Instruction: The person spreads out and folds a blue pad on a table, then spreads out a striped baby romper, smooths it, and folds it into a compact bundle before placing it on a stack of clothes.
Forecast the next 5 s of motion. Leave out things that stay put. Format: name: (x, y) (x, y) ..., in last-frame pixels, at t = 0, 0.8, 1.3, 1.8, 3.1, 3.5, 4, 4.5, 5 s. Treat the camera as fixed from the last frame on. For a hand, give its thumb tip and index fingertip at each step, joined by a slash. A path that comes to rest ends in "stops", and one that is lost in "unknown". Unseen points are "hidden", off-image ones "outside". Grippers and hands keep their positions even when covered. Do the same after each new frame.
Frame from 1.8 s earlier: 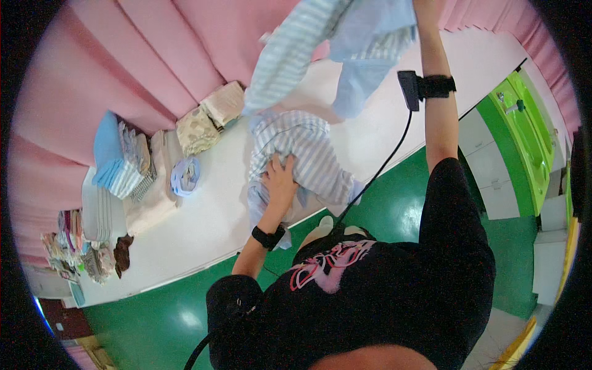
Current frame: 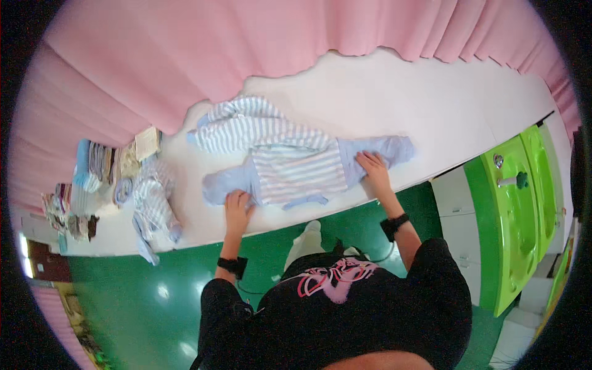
blue and white striped baby romper: (287, 159) (446, 236) (378, 135) (371, 135) (361, 119) (356, 121) (359, 119) stops
left hand: (256, 208)/(248, 192) (303, 238)/(301, 232) (306, 80)/(301, 67) (322, 118)/(306, 107) (280, 96)/(265, 92) (245, 97)/(237, 106) (248, 92)/(246, 93) (240, 102)/(238, 112) (230, 104)/(221, 100)
right hand: (369, 172)/(359, 156) (521, 159)/(525, 145) (402, 68)/(404, 51) (382, 101)/(379, 88) (396, 101)/(394, 87) (420, 135)/(424, 131) (425, 134)/(431, 137) stops

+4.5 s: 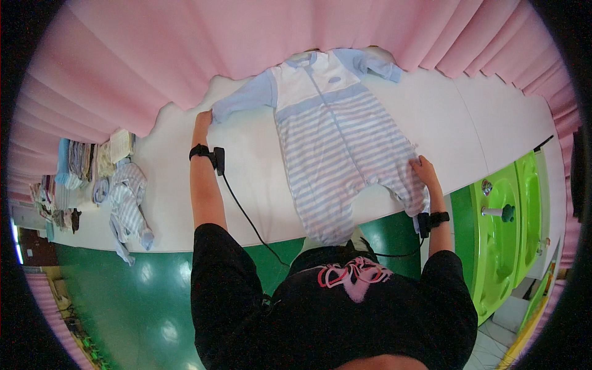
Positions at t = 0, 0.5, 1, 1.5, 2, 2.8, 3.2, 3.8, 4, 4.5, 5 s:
blue and white striped baby romper: (340, 137) (341, 138) (332, 138) (329, 137) (327, 139) (335, 140) (340, 143) (349, 152) (354, 152) (335, 133) (334, 127)
left hand: (211, 107)/(211, 117) (199, 111)/(191, 106) (272, 145)/(265, 134) (285, 205)/(279, 205) (281, 218)/(273, 226) (299, 243)/(295, 243) (309, 240)/(308, 233) (303, 239)/(285, 231) (293, 210)/(281, 193) (294, 172)/(287, 172) (322, 176)/(313, 164)
right hand: (410, 160)/(418, 162) (411, 162)/(417, 164) (411, 105)/(410, 114) (391, 73)/(396, 75) (342, 76)/(342, 62) (400, 129)/(402, 129) (415, 200)/(416, 205) (427, 197)/(427, 187) (435, 157)/(427, 156) (391, 140)/(391, 136) (381, 164)/(374, 147)

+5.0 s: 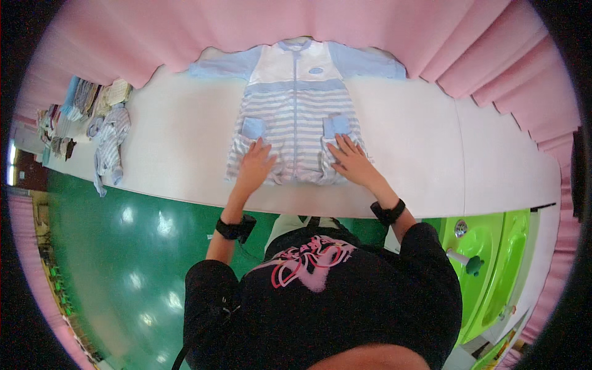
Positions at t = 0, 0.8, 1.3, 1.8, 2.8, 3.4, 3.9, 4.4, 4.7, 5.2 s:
blue and white striped baby romper: (295, 113) (298, 111) (298, 114) (296, 119) (295, 113) (295, 116) (297, 119) (299, 121) (299, 125) (290, 137)
left hand: (269, 157)/(265, 144) (280, 45)/(272, 39) (287, 73)/(293, 63) (274, 75)/(269, 58) (285, 76)/(284, 62) (251, 69)/(245, 61) (279, 76)/(277, 63) (228, 148)/(224, 156) (232, 167)/(223, 167) (207, 125)/(204, 128)
right hand: (335, 162)/(332, 143) (342, 162)/(340, 141) (342, 160)/(341, 141) (403, 74)/(402, 78) (385, 55)/(389, 53) (286, 71)/(284, 64) (313, 70)/(316, 58) (319, 71)/(322, 60) (334, 83)/(337, 72) (335, 73)/(331, 63)

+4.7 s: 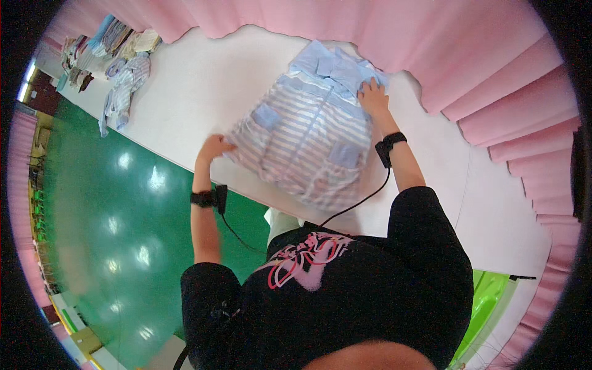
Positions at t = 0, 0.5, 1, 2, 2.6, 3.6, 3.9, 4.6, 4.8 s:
blue and white striped baby romper: (310, 125) (298, 134) (291, 116) (311, 129) (309, 128) (312, 127) (312, 127) (330, 118) (359, 108)
left hand: (232, 147)/(224, 144) (220, 99)/(216, 101) (202, 95)/(198, 87) (243, 178)/(244, 161) (268, 141)/(257, 122) (279, 165)/(267, 142) (271, 160)/(257, 143) (273, 101)/(271, 99) (369, 77)/(354, 80)
right hand: (356, 94)/(362, 84) (360, 85)/(359, 73) (366, 73)/(362, 62) (390, 125)/(386, 110) (355, 112)/(361, 94) (359, 112)/(365, 96) (339, 115)/(343, 97) (309, 124)/(303, 113) (376, 99)/(354, 94)

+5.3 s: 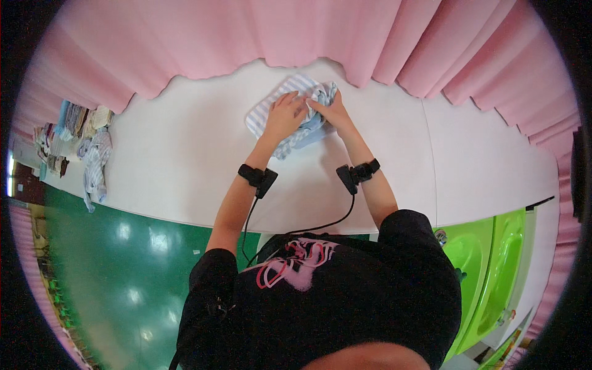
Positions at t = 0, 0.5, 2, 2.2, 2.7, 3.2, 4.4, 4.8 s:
blue and white striped baby romper: (291, 116) (305, 121) (120, 242) (103, 270) (72, 256) (42, 185) (62, 110) (62, 110)
left hand: (307, 111)/(304, 101) (317, 125)/(306, 104) (120, 270)/(113, 245) (113, 295)/(104, 276) (73, 269)/(68, 253) (45, 212)/(46, 199) (63, 160)/(67, 155) (85, 172)/(92, 170)
right hand: (314, 98)/(329, 91) (339, 119)/(355, 106) (155, 251)/(139, 253) (125, 273)/(115, 278) (83, 260)/(74, 260) (43, 185)/(41, 177) (64, 134)/(63, 124) (106, 179)/(108, 166)

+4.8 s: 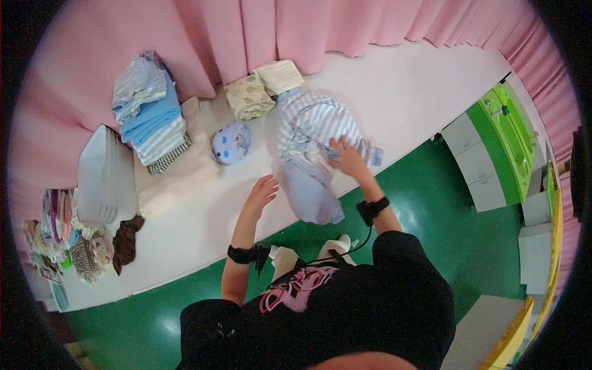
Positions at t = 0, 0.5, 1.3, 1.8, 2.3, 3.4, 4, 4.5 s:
blue and white striped baby romper with tag: (316, 143) (350, 129) (459, 50) (466, 52) (446, 88) (413, 99) (420, 94) (418, 89)
left hand: (272, 180)/(275, 177) (297, 170)/(291, 169) outside outside (410, 40)/(409, 30) (359, 62)/(348, 60) (361, 66)/(356, 68) (346, 52)/(338, 49)
right hand: (329, 164)/(333, 139) (411, 108)/(410, 105) (489, 43)/(489, 37) (486, 40)/(482, 34) (465, 96)/(464, 98) (448, 74)/(446, 76) (413, 43)/(413, 45) (423, 47)/(425, 44)

